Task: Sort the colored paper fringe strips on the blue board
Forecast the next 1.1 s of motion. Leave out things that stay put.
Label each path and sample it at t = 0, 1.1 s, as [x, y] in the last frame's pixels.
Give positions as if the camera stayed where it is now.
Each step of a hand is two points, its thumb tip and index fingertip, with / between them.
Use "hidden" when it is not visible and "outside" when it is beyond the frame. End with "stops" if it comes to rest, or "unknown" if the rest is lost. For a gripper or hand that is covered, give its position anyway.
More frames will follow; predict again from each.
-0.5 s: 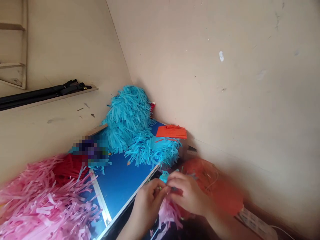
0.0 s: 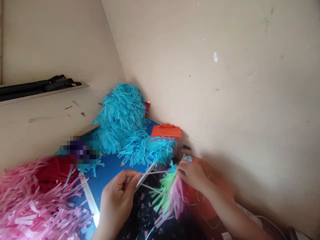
multicolored paper fringe bunch on a string: [171, 190] [165, 187]
left hand: [137, 173]/[135, 180] [160, 147]/[157, 153]
right hand: [180, 167]/[179, 171] [178, 181]/[174, 180]

